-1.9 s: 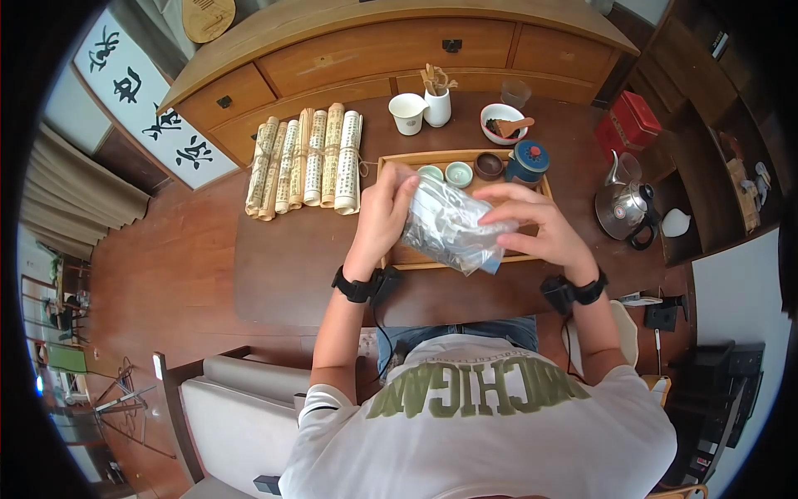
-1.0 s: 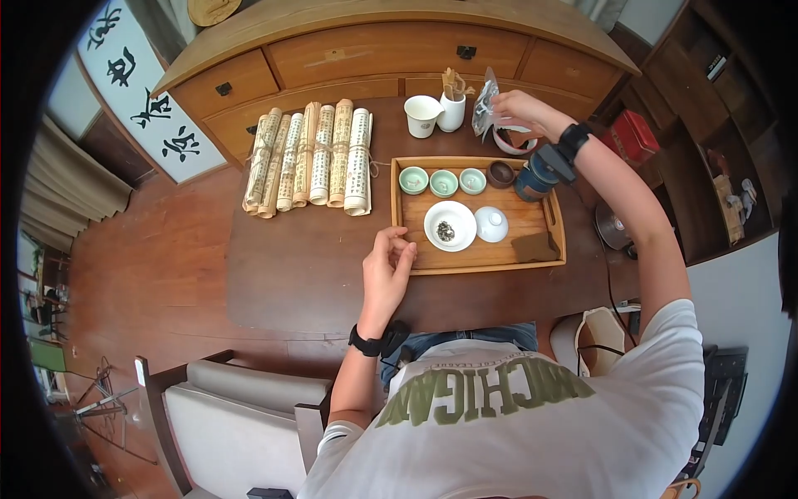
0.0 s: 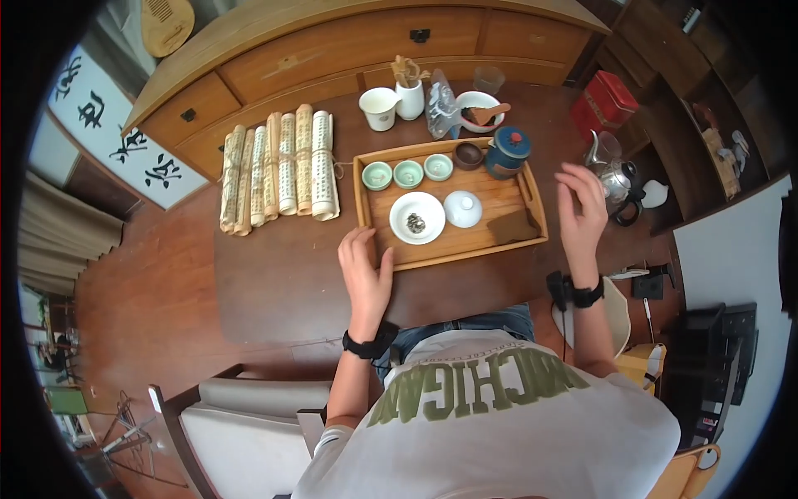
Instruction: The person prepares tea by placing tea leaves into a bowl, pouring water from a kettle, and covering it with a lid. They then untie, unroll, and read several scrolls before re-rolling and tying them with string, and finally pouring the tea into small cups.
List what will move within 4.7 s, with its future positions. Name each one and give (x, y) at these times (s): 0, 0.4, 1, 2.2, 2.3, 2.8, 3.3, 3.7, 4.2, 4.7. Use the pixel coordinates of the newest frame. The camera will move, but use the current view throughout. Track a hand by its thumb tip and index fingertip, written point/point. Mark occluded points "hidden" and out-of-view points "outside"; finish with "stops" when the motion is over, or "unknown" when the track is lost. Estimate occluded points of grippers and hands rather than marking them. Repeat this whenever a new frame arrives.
steel gooseneck kettle: (614, 182) (614, 182) (606, 188) (563, 242) (556, 244) (529, 249) (512, 243) (508, 239) stops
left hand: (387, 251)/(371, 232) (380, 254)/(365, 241) (376, 255)/(363, 243) (422, 246)/(387, 201) (421, 245)/(387, 199) (418, 245)/(382, 203) (413, 245)/(379, 204) (394, 245)/(375, 206) (385, 243)/(374, 209) (379, 239)/(373, 210)
right hand: (565, 185)/(562, 176) (647, 224)/(656, 223) (648, 196)/(633, 210) (632, 235)/(620, 234) (626, 234)/(613, 233) (594, 222)/(583, 227) (567, 210)/(563, 230) (566, 205)/(558, 216) (564, 200)/(556, 216) (561, 197)/(556, 217)

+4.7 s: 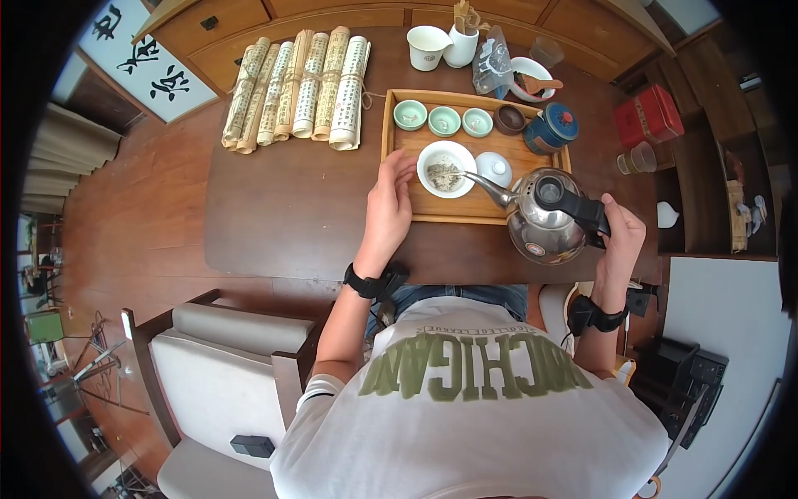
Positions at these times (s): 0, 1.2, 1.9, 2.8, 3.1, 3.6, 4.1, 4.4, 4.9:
steel gooseneck kettle: (546, 215) (562, 214) (549, 214) (566, 224) (557, 222) (552, 199) (564, 221) (559, 227) (545, 208)
right hand: (606, 193)/(595, 212) (620, 196)/(610, 211) (609, 195)/(598, 209) (624, 208)/(613, 224) (617, 204)/(607, 217) (611, 180)/(600, 194) (622, 205)/(610, 221) (619, 212)/(606, 223) (621, 207)/(610, 205)

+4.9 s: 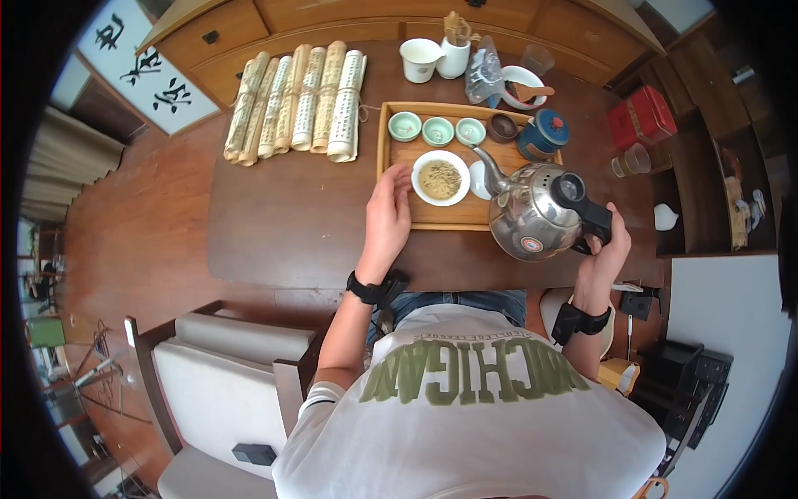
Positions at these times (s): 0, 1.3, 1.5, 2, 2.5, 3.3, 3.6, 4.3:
steel gooseneck kettle: (537, 212) (615, 199) stops
white gaiwan lid: (481, 180) (481, 180) (481, 180) (481, 180) (487, 179) (434, 174) stops
left hand: (402, 191)/(404, 165) (405, 194)/(407, 167) (408, 192)/(408, 168) (406, 194)/(406, 168) (407, 195)/(405, 166) (407, 194)/(403, 167) (407, 193)/(404, 166) (374, 208)/(370, 185)
right hand: (612, 207)/(601, 206) (657, 227)/(652, 225) (655, 227)/(648, 225) (558, 188)/(563, 180) (491, 185)/(495, 172) (443, 178)/(439, 162) (444, 182)/(441, 165) (431, 202)/(424, 142)

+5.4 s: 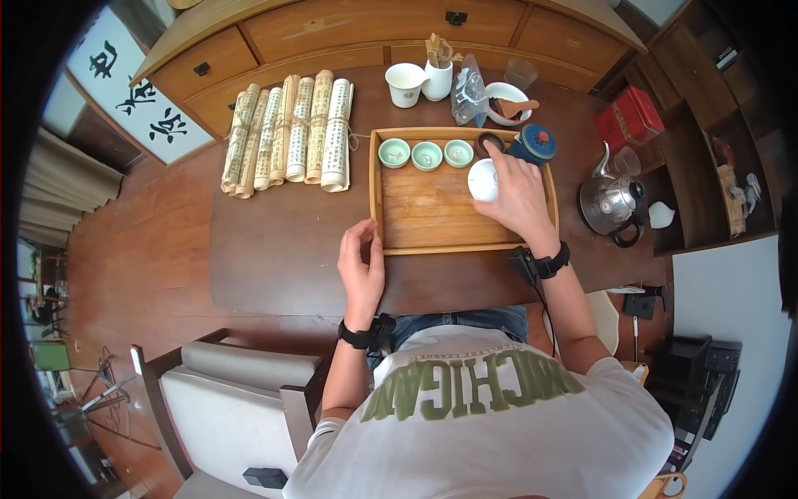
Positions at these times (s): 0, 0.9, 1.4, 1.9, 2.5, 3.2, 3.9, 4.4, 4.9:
right hand: (482, 199)/(490, 145) (480, 194)/(492, 154) (493, 183)/(500, 171) (494, 186)/(499, 173) (494, 183)/(500, 174) (484, 205)/(486, 165) (483, 199)/(493, 171) stops

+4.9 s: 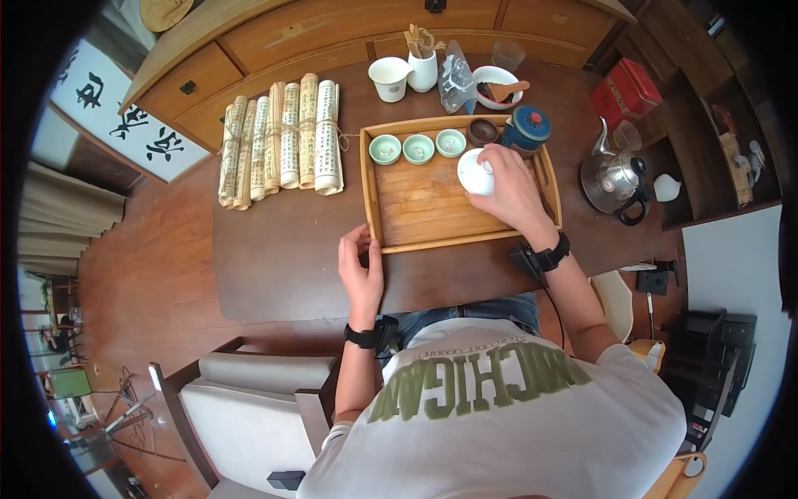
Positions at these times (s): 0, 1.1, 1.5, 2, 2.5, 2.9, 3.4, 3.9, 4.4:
right hand: (478, 192)/(484, 161) (481, 198)/(493, 168) (481, 198)/(492, 164) (482, 200)/(492, 167) (481, 197)/(493, 163) (483, 197)/(496, 164) (480, 202)/(490, 168) (485, 198)/(498, 167) (484, 205)/(494, 174)

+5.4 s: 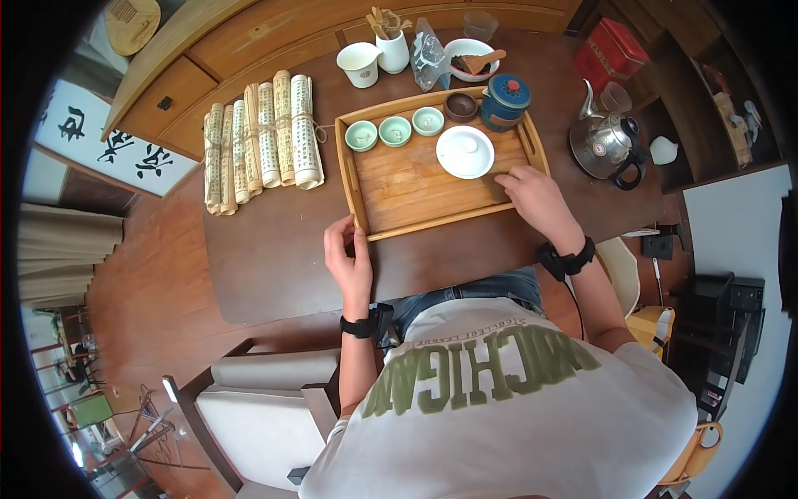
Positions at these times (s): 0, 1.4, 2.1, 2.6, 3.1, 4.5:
brown tea cloth: (504, 188) (387, 189) (471, 198) (529, 157) (510, 148) (521, 180)
right hand: (512, 192)/(502, 181) (397, 204)/(389, 182) (490, 208)/(470, 200) (531, 158)/(525, 141) (518, 160)/(517, 152) (528, 191)/(524, 186)

